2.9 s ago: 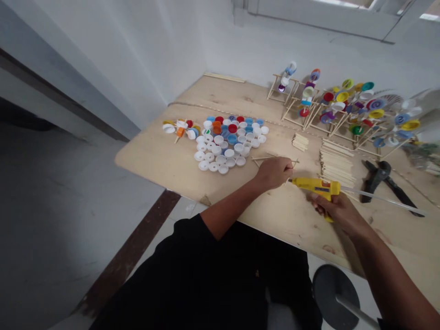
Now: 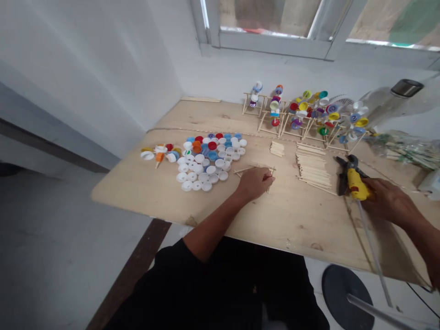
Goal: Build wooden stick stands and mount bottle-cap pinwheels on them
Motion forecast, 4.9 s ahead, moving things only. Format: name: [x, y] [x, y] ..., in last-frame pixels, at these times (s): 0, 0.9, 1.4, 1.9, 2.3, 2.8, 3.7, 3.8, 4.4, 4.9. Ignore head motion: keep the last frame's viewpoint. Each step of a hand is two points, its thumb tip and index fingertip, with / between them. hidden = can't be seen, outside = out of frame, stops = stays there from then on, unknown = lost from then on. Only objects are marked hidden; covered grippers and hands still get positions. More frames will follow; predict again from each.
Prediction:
left hand: [272, 179]/[270, 184] [271, 180]/[271, 186] [260, 188]/[260, 188] [255, 195]/[253, 195] [256, 189]/[255, 190] [258, 188]/[256, 190] [262, 184]/[258, 187] [262, 185]/[258, 187] [259, 189]/[260, 189] [260, 188]/[260, 190]
right hand: [362, 195]/[361, 183] [272, 180]/[272, 183] [274, 182]/[273, 185] [274, 182]/[274, 185] [273, 182]/[274, 185] [273, 182]/[274, 185] [273, 181]/[274, 185] [273, 181]/[274, 185] [281, 188]/[279, 189] [277, 194]/[274, 193]

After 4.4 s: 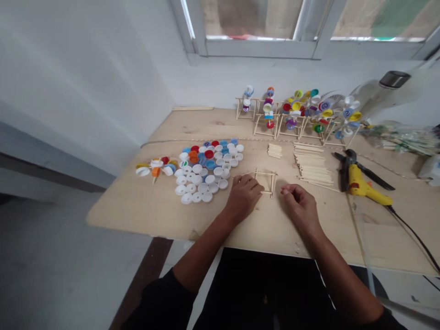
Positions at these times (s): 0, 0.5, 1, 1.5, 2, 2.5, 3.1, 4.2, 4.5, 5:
left hand: [261, 194]/[262, 193] [262, 193]/[263, 194] [262, 193]/[263, 195] [264, 192]/[264, 194] [264, 191]/[263, 193] [262, 192]/[264, 191] [240, 191]/[246, 189] stops

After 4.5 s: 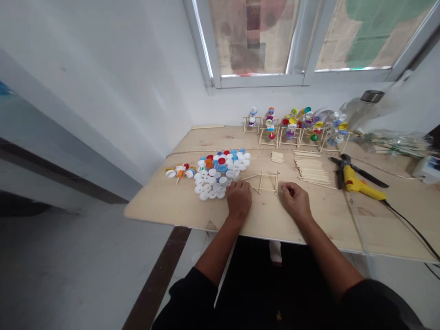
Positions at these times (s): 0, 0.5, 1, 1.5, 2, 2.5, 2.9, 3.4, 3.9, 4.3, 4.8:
left hand: [248, 189]/[249, 189] [247, 189]/[249, 188] [247, 189]/[248, 188] [246, 190]/[248, 187] [241, 180]/[246, 180] [241, 179]/[244, 180] [239, 180]/[243, 179] [239, 177]/[243, 174] stops
right hand: [283, 188]/[280, 188] [283, 190]/[279, 188] [284, 190]/[279, 188] [284, 190]/[280, 189] [283, 189]/[280, 189] [283, 188]/[280, 189] [282, 188]/[280, 189] [283, 188]/[281, 188] [282, 188]/[281, 188] [282, 188]/[281, 189] [275, 195]/[271, 193]

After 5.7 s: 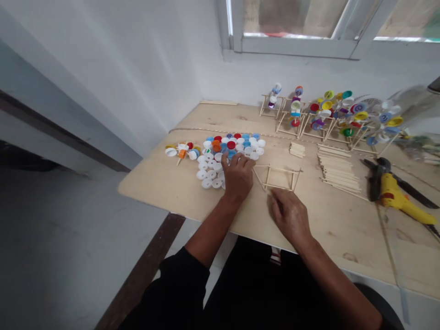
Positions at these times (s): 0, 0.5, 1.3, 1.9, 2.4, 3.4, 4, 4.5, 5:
left hand: [249, 167]/[256, 167] [250, 167]/[257, 166] [253, 167]/[259, 163] [263, 173]/[268, 158] [269, 177]/[268, 166] [271, 176]/[268, 180] stops
right hand: [275, 201]/[269, 192] [275, 200]/[268, 191] [274, 201]/[268, 192] [274, 201]/[268, 191] [274, 202]/[267, 193] [276, 201]/[268, 195] [306, 199]/[299, 193] [276, 196]/[273, 198] [276, 195]/[271, 196]

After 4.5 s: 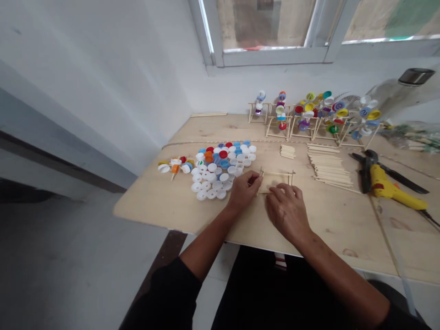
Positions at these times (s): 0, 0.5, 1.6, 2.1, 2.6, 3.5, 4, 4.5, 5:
right hand: [270, 199]/[268, 201] [270, 198]/[266, 200] [270, 199]/[265, 199] [305, 158]/[296, 161] [281, 157]/[278, 169] [284, 158]/[279, 168] [308, 171]/[304, 166] [300, 192]/[294, 187] [298, 195]/[291, 193]

